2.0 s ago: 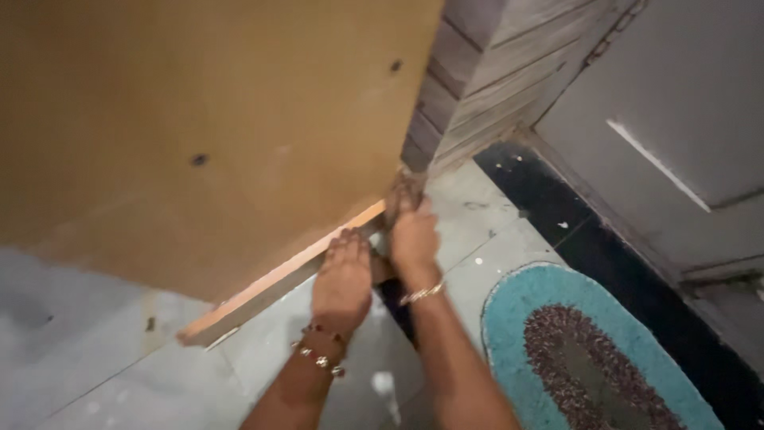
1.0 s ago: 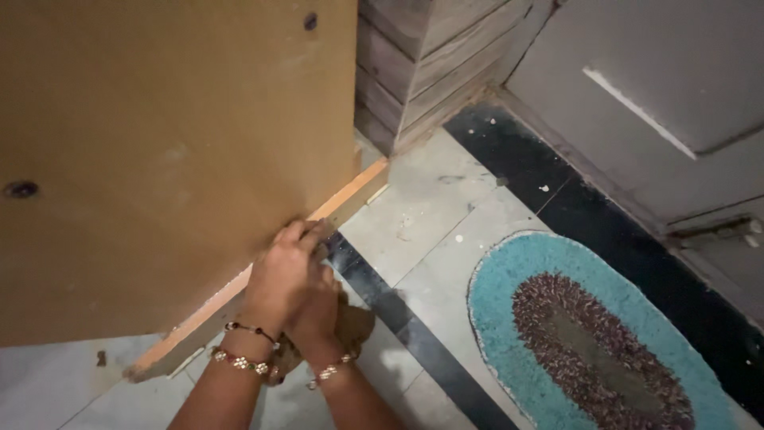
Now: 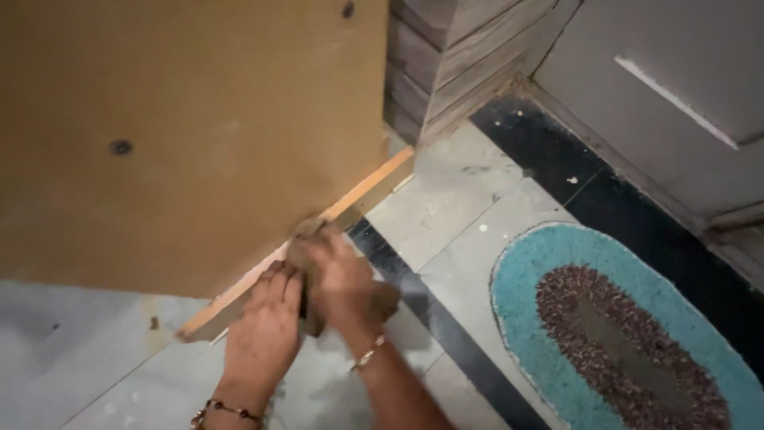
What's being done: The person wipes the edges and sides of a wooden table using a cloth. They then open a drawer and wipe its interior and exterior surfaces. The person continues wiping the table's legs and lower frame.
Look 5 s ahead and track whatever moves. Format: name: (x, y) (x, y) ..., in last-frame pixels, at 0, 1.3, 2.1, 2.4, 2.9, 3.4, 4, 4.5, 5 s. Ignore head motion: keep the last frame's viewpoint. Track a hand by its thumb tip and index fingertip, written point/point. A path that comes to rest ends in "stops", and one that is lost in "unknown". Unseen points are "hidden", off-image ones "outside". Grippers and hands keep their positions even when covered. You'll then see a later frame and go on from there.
brown cloth: (334, 277) (238, 336) (286, 312) (271, 294) (290, 292) (319, 257) (260, 325) (230, 293) (177, 343)
left hand: (291, 305)/(297, 272) (143, 365)/(117, 321) (209, 345)/(198, 300) (197, 349)/(194, 305) (193, 359)/(190, 316) (186, 358)/(189, 318) (176, 356)/(177, 324) (194, 335)/(184, 313) (88, 312)/(112, 270)
right hand: (320, 265)/(310, 230) (164, 370)/(134, 351) (233, 312)/(227, 284) (296, 241)/(326, 216) (221, 299)/(238, 266) (356, 204)/(352, 180) (200, 335)/(234, 291) (277, 277)/(264, 228) (244, 320)/(219, 253)

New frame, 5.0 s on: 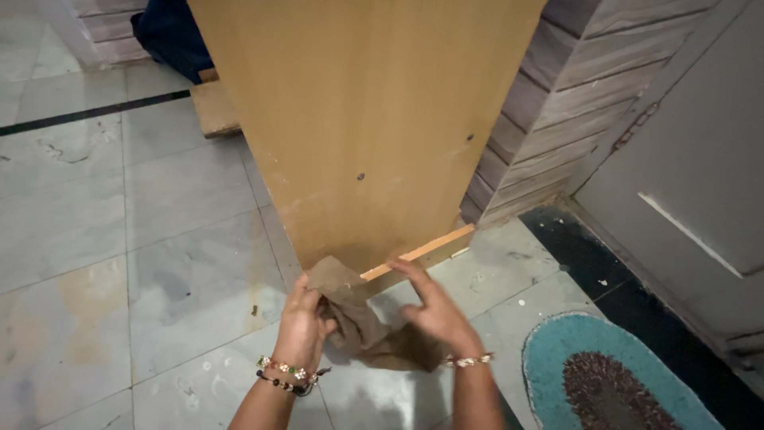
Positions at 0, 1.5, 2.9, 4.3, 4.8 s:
brown cloth: (358, 320) (415, 284) (393, 310) (438, 228) (390, 291)
left hand: (316, 287)/(325, 266) (322, 315)/(301, 270) (339, 313)/(311, 291) (311, 307)/(312, 267) (310, 301)/(314, 269)
right hand: (405, 310)/(395, 264) (434, 245)/(453, 232) (348, 312)/(341, 288) (447, 209)/(477, 193) (324, 298)/(334, 266)

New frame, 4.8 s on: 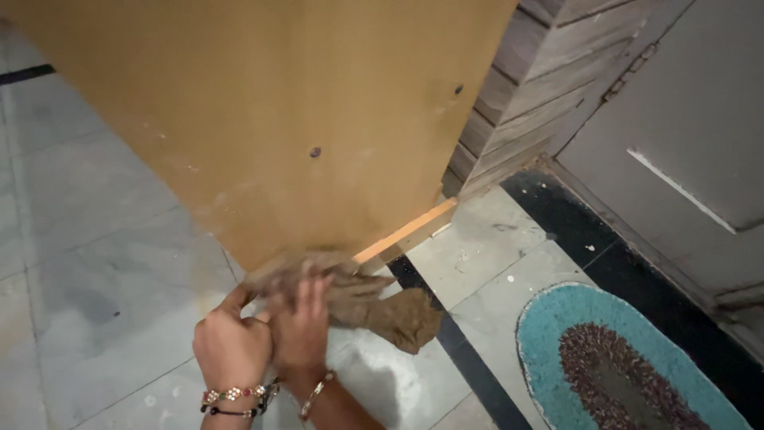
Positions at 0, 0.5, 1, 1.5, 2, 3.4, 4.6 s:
brown cloth: (346, 296) (370, 214) (314, 297) (369, 203) (271, 264) (245, 113) (290, 51)
left hand: (247, 319)/(251, 279) (234, 328)/(225, 265) (199, 333)/(187, 259) (195, 345)/(192, 258) (194, 331)/(187, 271) (211, 285)/(149, 233) (246, 255)/(249, 218)
right hand: (267, 311)/(276, 273) (369, 232)/(378, 188) (232, 309)/(215, 276) (364, 205)/(386, 160) (227, 285)/(188, 265) (122, 109)/outside (249, 134)/(180, 57)

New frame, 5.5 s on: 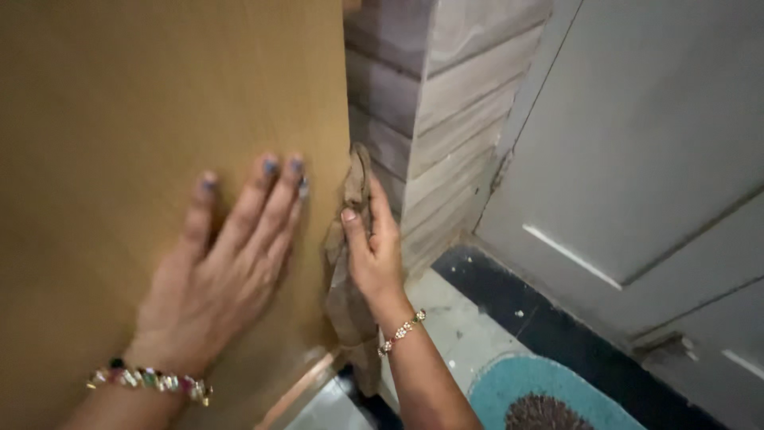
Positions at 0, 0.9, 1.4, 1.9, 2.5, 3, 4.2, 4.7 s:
brown cloth: (350, 263) (334, 263) (347, 89) (326, 234) (322, 41) (320, 224) (344, 320) (307, 289)
left hand: (283, 246)/(299, 176) (264, 225)/(288, 151) (251, 147)/(258, 48) (248, 153)/(258, 55) (239, 148)/(247, 44) (246, 158)/(254, 50) (223, 131)/(245, 30) (86, 320)/(120, 226)
right hand: (348, 205)/(367, 167) (329, 204)/(344, 171) outside (317, 180)/(339, 143) outside (312, 158)/(330, 123) (338, 312)/(367, 296) (251, 303)/(290, 262)

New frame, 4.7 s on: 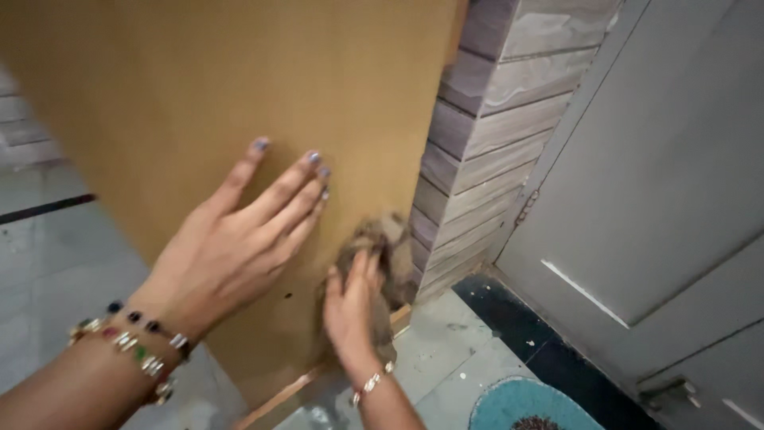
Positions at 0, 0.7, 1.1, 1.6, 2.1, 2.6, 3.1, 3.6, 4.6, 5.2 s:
brown cloth: (376, 269) (419, 129) outside hidden hidden hidden outside hidden outside outside
left hand: (289, 241)/(321, 185) (369, 136)/(367, 107) outside unknown
right hand: (333, 270)/(365, 245) (352, 187)/(379, 155) outside unknown

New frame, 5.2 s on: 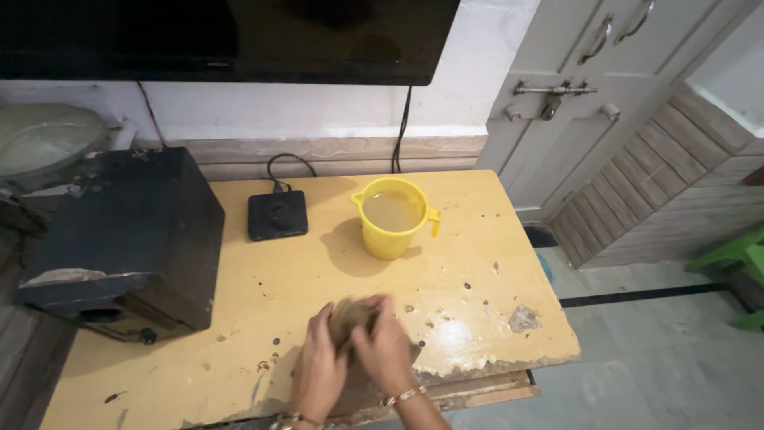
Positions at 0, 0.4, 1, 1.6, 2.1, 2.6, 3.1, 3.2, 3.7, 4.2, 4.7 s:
brown cloth: (358, 328) (404, 308) (507, 295) (495, 335) (339, 352) (321, 362) (488, 380) (522, 407) outside outside outside
shallow wooden drawer: (442, 394) (442, 394) (442, 394) (442, 394) (442, 394) (442, 394) (442, 394) (442, 394) (391, 400) (391, 396) (388, 403)
left hand: (346, 348)/(333, 305) (369, 340)/(351, 307) (414, 334)/(393, 301) (417, 333)/(398, 298) (258, 348)/(244, 319) (257, 346)/(247, 316) (349, 401)/(349, 390) (402, 425)/(404, 418) (407, 361)/(414, 365) (410, 384)/(415, 391) (367, 396)/(386, 397)
right hand: (359, 327)/(369, 304) (381, 338)/(376, 291) (482, 306)/(499, 276) (459, 342)/(469, 303) (307, 360)/(302, 327) (294, 371)/(276, 354) (490, 393)/(482, 355) (521, 410)/(533, 358) (508, 425)/(509, 390) outside/(514, 399) outside/(524, 403)

